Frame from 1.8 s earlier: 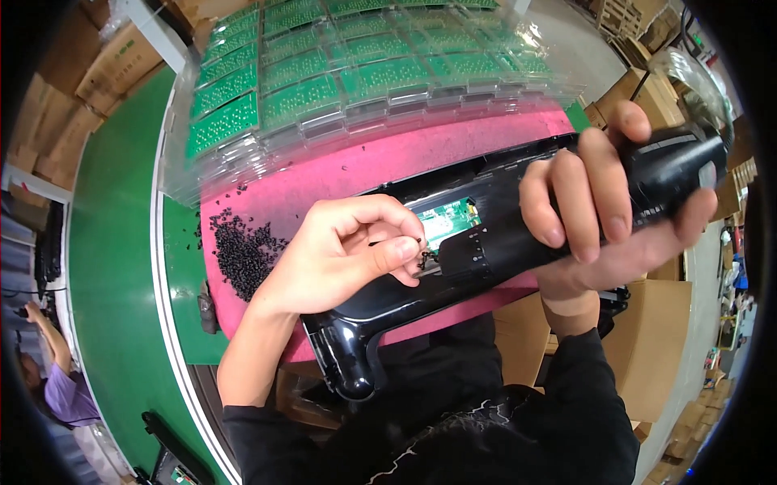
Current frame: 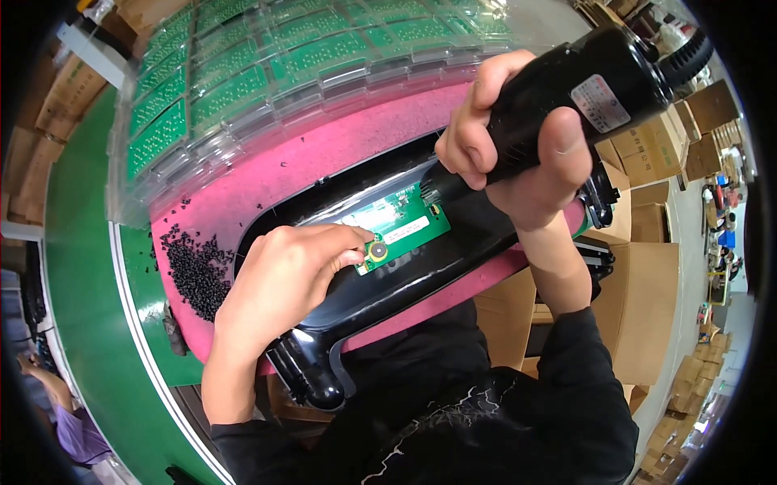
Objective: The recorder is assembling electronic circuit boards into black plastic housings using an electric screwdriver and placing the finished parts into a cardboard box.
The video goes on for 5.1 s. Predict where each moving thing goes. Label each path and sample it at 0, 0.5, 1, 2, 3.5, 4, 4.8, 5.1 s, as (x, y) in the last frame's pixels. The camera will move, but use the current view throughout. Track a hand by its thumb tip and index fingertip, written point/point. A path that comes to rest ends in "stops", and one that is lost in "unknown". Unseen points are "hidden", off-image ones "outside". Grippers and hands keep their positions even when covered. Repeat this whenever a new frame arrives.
black electric screwdriver: (552, 112) (537, 118) (531, 237) (429, 94) (491, 198) (493, 221) (580, 210) (584, 151)
left hand: (359, 254)/(350, 250) (357, 251)/(348, 247) (366, 256)/(357, 247) (329, 219)/(325, 207) (337, 205)/(329, 199) (359, 234)/(344, 222) (377, 264)/(374, 215) (371, 273)/(364, 210)
right hand: (580, 115)/(469, 88) (550, 135)/(447, 95) (690, 356)/(618, 184) (354, 154)/(310, 133) (449, 406)/(354, 243) (459, 389)/(381, 219) (656, 307)/(499, 128) (613, 197)/(500, 127)

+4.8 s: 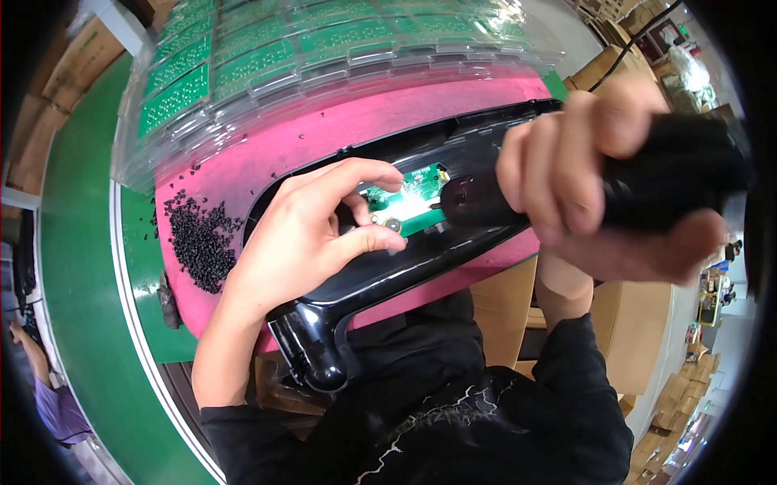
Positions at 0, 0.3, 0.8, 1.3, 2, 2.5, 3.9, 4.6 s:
black electric screwdriver: (595, 179) (594, 136) (586, 151) (521, 106) (485, 78) stops
black plastic housing: (431, 218) (431, 218) (431, 218) (431, 218) (450, 201) (438, 192) hidden hidden
black plastic housing: hidden hidden hidden hidden hidden hidden (527, 293) (552, 296)
left hand: (391, 238)/(392, 189) (382, 250)/(379, 187) (382, 253)/(382, 193) (387, 244)/(381, 198) (308, 160)/(309, 153) (282, 206)/(273, 195) (170, 197)/(159, 149) (228, 168)/(234, 146)
right hand: (677, 228)/(532, 93) (627, 157)/(524, 104) (580, 206)/(521, 144) (556, 48)/(537, 59) (573, 437)/(580, 434) (638, 279)/(649, 278) (484, 286)/(481, 295) (555, 300)/(545, 296)

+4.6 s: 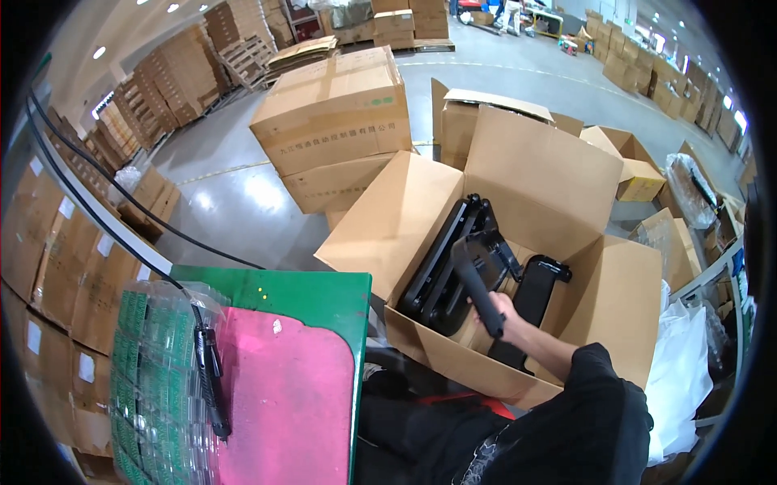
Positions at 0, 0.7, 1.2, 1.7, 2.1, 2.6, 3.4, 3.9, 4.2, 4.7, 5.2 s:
black plastic housing: (483, 276) (366, 394) (344, 423) (321, 439) stops
green circuit board: hidden hidden hidden (133, 358) (132, 472) outside outside outside outside outside outside
right hand: (478, 297)/(471, 307) outside (191, 415)/(178, 411) (160, 346)/(144, 341) (183, 446)/(139, 451) outside (335, 484)/(279, 464) (315, 460)/(269, 449) (321, 460)/(274, 451) (320, 446)/(269, 440) (231, 328)/(201, 303)

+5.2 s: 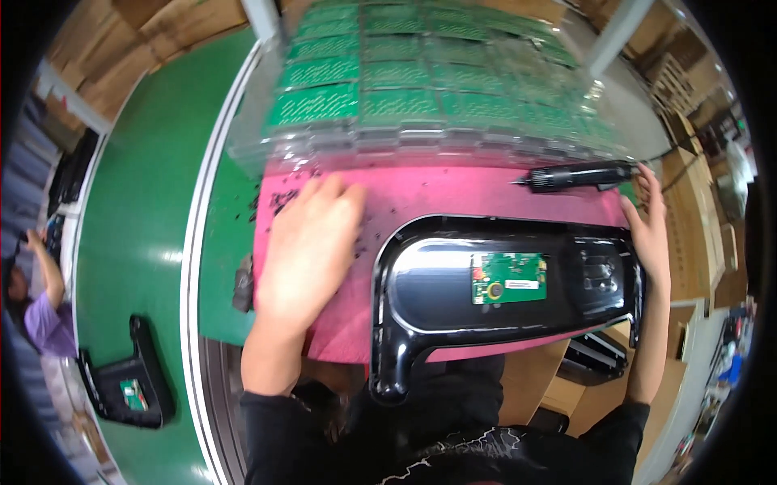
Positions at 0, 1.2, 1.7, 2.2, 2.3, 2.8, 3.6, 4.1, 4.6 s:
black electric screwdriver: (578, 176) (634, 255) (630, 284) (630, 299) (632, 305) (627, 298) (644, 292) (666, 266) (642, 231)
left hand: (348, 230)/(352, 205) (481, 260)/(488, 254) (475, 266)/(480, 265) (479, 281)/(477, 273) (480, 284)/(478, 275) (477, 282)/(478, 272) (475, 302)/(484, 273) (461, 310)/(473, 243) (464, 304)/(473, 248)
right hand: (625, 199)/(636, 167) (731, 282)/(676, 207) (714, 347)/(682, 257) (703, 361)/(664, 279) (699, 363)/(656, 282) (664, 339)/(628, 267) (665, 333)/(642, 270) (676, 272)/(644, 237) (641, 226)/(611, 202)

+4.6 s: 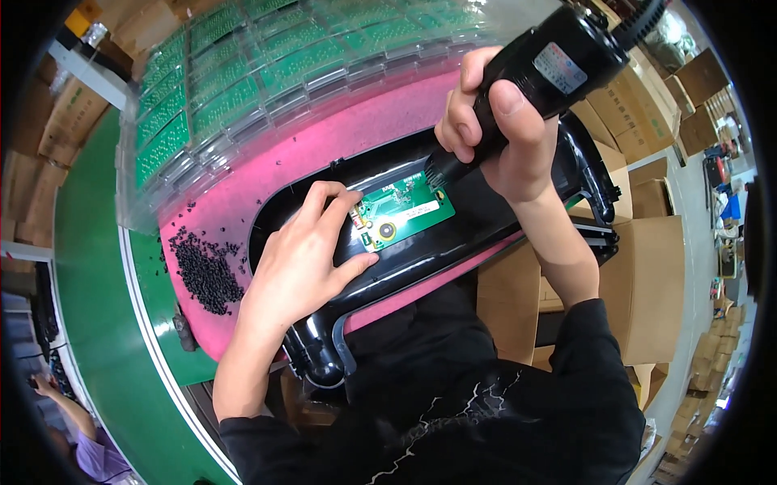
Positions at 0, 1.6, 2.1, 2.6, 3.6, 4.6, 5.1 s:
black electric screwdriver: (522, 91) (489, 99) (471, 205) (524, 193) (520, 217) (418, 132) (396, 134)
left hand: (370, 257)/(352, 198) (365, 256)/(355, 200) (361, 257)/(360, 195) (374, 250)/(365, 235) (368, 242)/(361, 231) (338, 204)/(328, 200) (345, 223)/(341, 213)
right hand: (496, 81)/(455, 76) (419, 105)/(422, 112) (489, 195)/(408, 176) (681, 178)/(579, 108) (693, 321)/(627, 165) (363, 125)/(370, 114) (340, 103)/(353, 120)

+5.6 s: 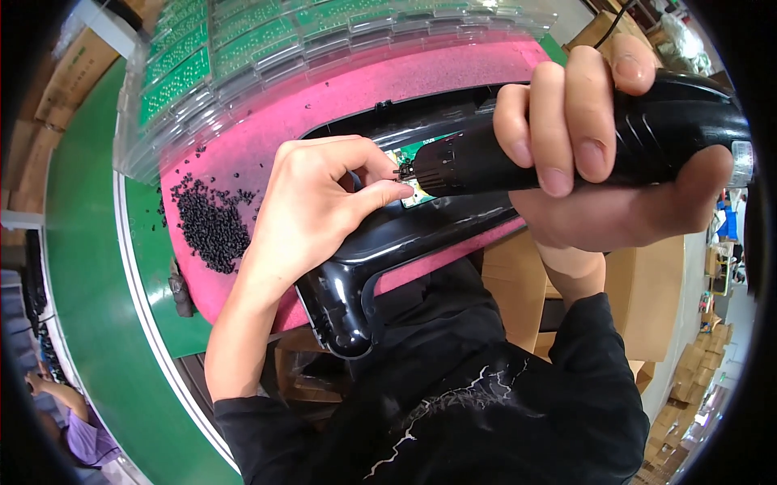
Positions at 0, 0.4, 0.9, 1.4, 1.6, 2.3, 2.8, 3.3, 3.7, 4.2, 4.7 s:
black electric screwdriver: (571, 139) (581, 143) (566, 115) (571, 123) (592, 143) (609, 109) (580, 90) (535, 48) stops
black plastic housing: (449, 194) (449, 194) (449, 194) (449, 194) (449, 194) (449, 194) (468, 178) (461, 201) outside (85, 285) (119, 409)
green circuit board: (425, 164) (425, 164) (425, 164) (425, 164) (425, 164) (425, 164) (425, 164) (458, 195) (154, 221) hidden hidden
left hand: (401, 185)/(385, 175) (403, 186)/(393, 177) (391, 156)/(369, 169) (390, 189)/(380, 179) (405, 195)/(400, 180) (388, 205)/(395, 163) (337, 142)/(337, 107) (352, 178)/(329, 169) (120, 323)/(97, 314) (86, 374)/(76, 361) (115, 336)/(93, 322)
right hand: (745, 244)/(654, 73) (730, 240)/(622, 79) (580, 144)/(468, 96) (633, 161)/(483, 80) (748, 228)/(605, 62) (633, 99)/(565, 73) (574, 65)/(535, 60) (601, 235)/(636, 131) (625, 316)/(649, 307) (594, 225)/(608, 239) (529, 237)/(546, 235)

